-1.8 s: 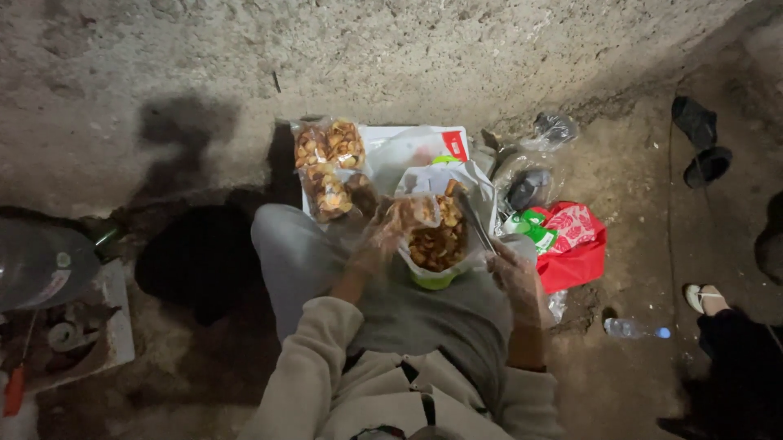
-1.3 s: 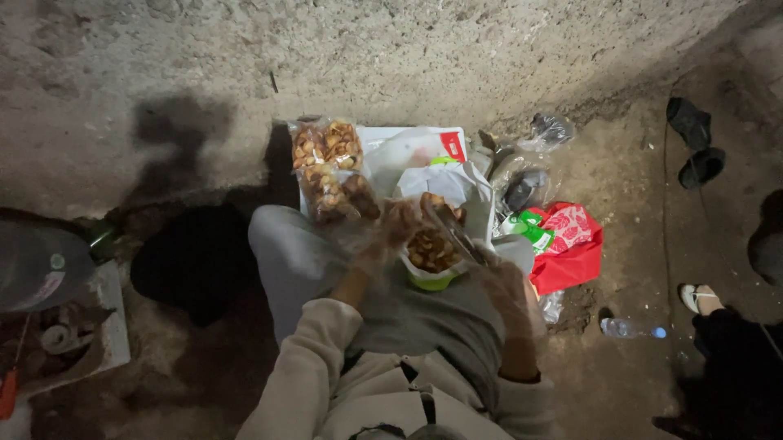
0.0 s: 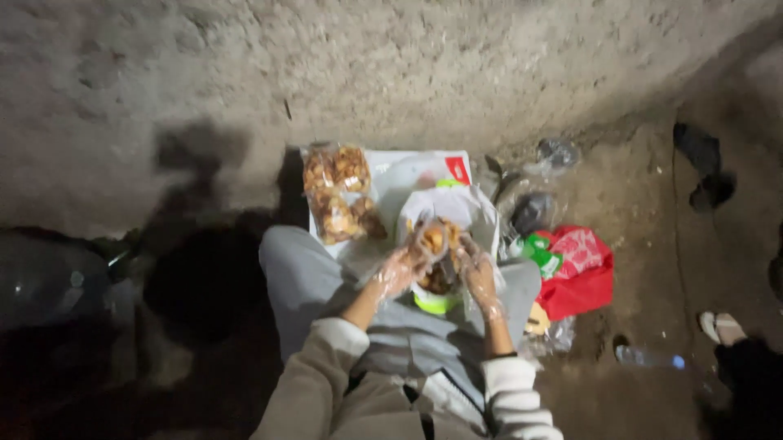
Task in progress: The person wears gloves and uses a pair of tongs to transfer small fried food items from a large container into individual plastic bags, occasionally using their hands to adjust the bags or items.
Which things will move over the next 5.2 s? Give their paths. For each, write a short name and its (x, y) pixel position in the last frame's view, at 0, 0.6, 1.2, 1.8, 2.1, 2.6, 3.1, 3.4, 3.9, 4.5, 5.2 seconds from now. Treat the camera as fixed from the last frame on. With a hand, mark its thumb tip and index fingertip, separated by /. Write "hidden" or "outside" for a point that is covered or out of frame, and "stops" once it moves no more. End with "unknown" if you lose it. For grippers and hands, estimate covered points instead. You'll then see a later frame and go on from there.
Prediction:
clear plastic bag of fried snacks: (434, 240) (441, 254) (430, 256) (428, 253) stops
left hand: (407, 239)/(419, 242) (411, 237)/(425, 235) (425, 252)/(422, 249) (427, 250)/(418, 245) (429, 252)/(419, 247) (429, 252)/(420, 247) (429, 252)/(420, 248) (433, 247)/(423, 245) (429, 252)/(419, 248) stops
right hand: (453, 244)/(460, 230) (439, 243)/(458, 245) (438, 250)/(451, 260) (430, 253)/(439, 257) (424, 259)/(435, 259) (420, 254)/(440, 264) (419, 257)/(430, 261) (429, 255)/(439, 262) stops

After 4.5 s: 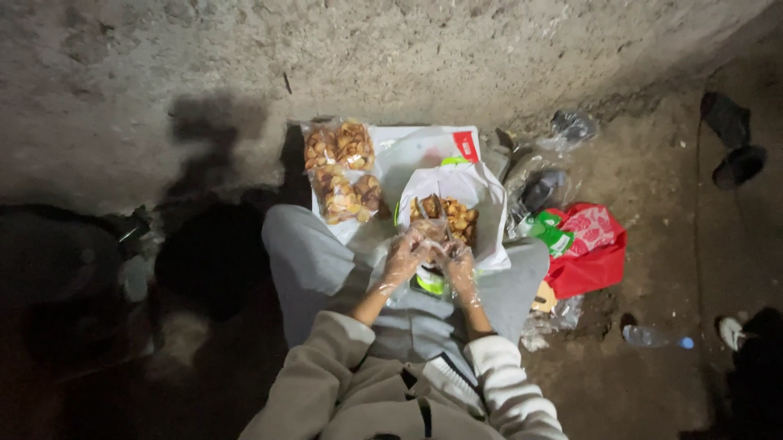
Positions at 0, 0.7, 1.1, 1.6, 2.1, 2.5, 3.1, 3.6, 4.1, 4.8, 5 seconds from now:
metal tongs: (432, 211) (432, 211) (432, 211) (432, 211) (440, 239) (446, 250) (449, 250) (469, 237) (462, 224) (467, 229) (454, 233)
clear plastic bag of fried snacks: (429, 240) (430, 239) (431, 240) (434, 240) (423, 218) (421, 211) (418, 213) (418, 216) (417, 216) (419, 222) (417, 225)
left hand: (430, 241)/(422, 241) (430, 241)/(421, 240) (432, 241)/(423, 239) (429, 232)/(421, 231) (409, 211)/(401, 209) (411, 203)/(402, 201) (407, 207)/(398, 207) (406, 211)/(398, 211) (407, 212)/(399, 213) (414, 218)/(405, 216) (415, 220)/(405, 217)
right hand: (431, 246)/(442, 252) (433, 247)/(443, 253) (434, 249)/(444, 252) (440, 235)/(449, 237) (441, 248)/(455, 236) (472, 263)/(472, 260) (469, 269)/(470, 265) (489, 255)/(495, 251) (480, 242)/(487, 235) (491, 253)/(489, 243) (485, 263)/(475, 246)

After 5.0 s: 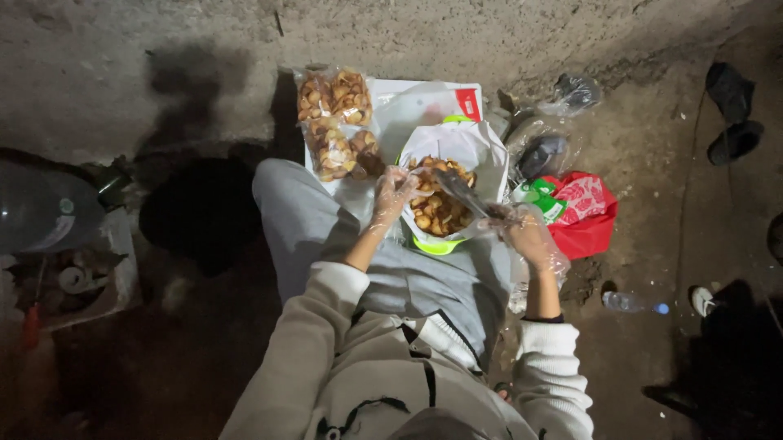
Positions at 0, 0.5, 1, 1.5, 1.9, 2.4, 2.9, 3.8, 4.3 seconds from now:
metal tongs: (461, 194) (463, 202) (453, 194) (454, 200) (485, 201) (476, 204) (474, 207) (465, 199) (469, 189)
left hand: (419, 179)/(408, 176) (413, 177)/(403, 173) (419, 178)/(409, 175) (414, 183)/(408, 176) (420, 181)/(414, 171) (423, 182)/(416, 177) (421, 184)/(415, 177) (418, 183)/(414, 179) (422, 191)/(422, 183)
right hand: (492, 226)/(482, 209) (477, 229)/(481, 212) (464, 216)/(475, 216) (466, 221)/(477, 220) (485, 227)/(501, 225) (484, 221)/(488, 220) (477, 234)/(486, 225) (474, 219)/(478, 216) (442, 197)/(451, 198)

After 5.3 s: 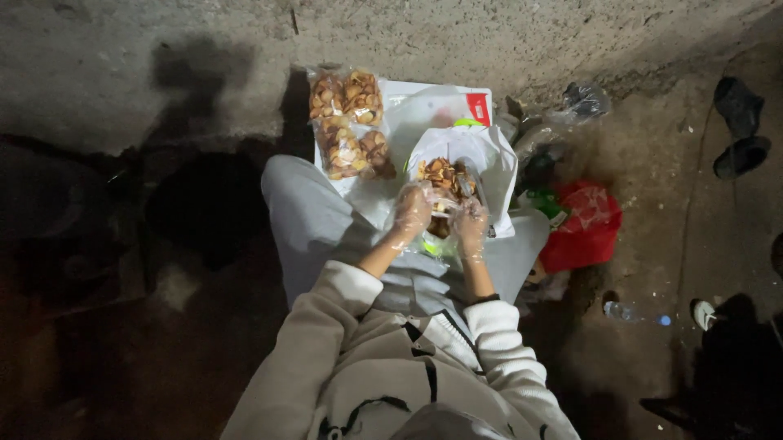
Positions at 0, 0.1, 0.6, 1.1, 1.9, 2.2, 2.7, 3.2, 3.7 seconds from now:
right hand: (462, 204)/(460, 205) (462, 206)/(461, 207) (459, 208)/(457, 209) (447, 222)/(448, 210) (437, 224)/(441, 217) (442, 214)/(449, 222) (442, 204)/(452, 216) (449, 213)/(453, 216) (437, 216)/(438, 219)

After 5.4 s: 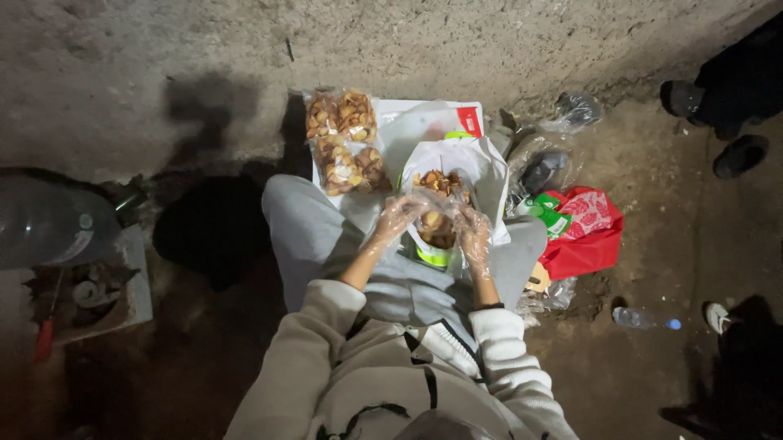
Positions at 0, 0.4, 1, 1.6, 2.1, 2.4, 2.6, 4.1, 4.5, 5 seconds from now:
clear plastic bag of fried snacks: (434, 218) (435, 221) (438, 222) (436, 229) (439, 228) (438, 235) (437, 237) (375, 149) (352, 159) (353, 170)
left hand: (409, 203)/(419, 194) (419, 203)/(416, 186) (434, 212)/(430, 211) (432, 229)/(424, 221) (431, 217)/(428, 208) (428, 218)/(421, 204) (426, 219)/(421, 209) (350, 138)/(353, 132) (352, 154)/(328, 155) (347, 161)/(329, 152)
right hand: (452, 211)/(452, 205) (451, 216)/(453, 211) (460, 213)/(461, 210) (448, 227)/(454, 223) (457, 229)/(463, 223) (463, 237)/(462, 228) (460, 242)/(457, 232) (373, 149)/(375, 129) (374, 146)/(366, 142) (377, 169)/(382, 173)

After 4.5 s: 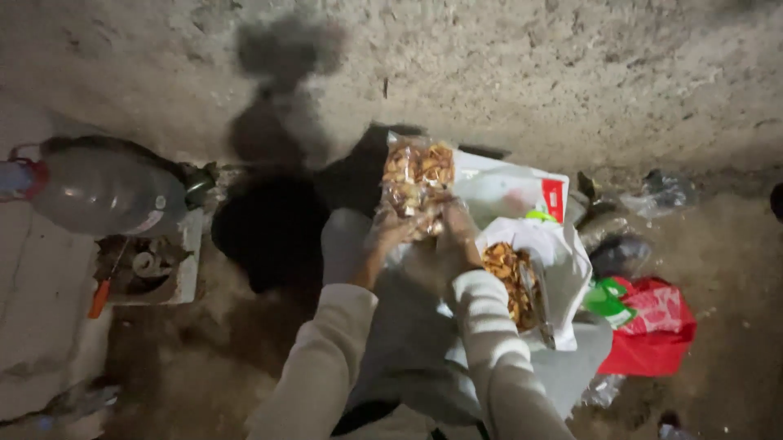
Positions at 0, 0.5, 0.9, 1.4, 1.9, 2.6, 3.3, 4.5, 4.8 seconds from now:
empty clear plastic bag: hidden hidden hidden (505, 187) (504, 186) (514, 235) (520, 239) (523, 258) (520, 263)
left hand: (422, 215)/(396, 206) (415, 222)/(398, 206) (436, 212)/(432, 199) (496, 199)/(504, 190) (505, 194)/(498, 185) (468, 196)/(492, 194) (493, 221)/(488, 206) (500, 244)/(502, 243) (510, 237)/(512, 234)
right hand: (442, 200)/(435, 193) (439, 221)/(443, 225) (493, 209)/(505, 202) (565, 257)/(571, 260) (563, 255)/(564, 256) (548, 228)/(537, 212) (552, 264)/(550, 251) (546, 250)/(555, 247) (544, 263)/(542, 256)

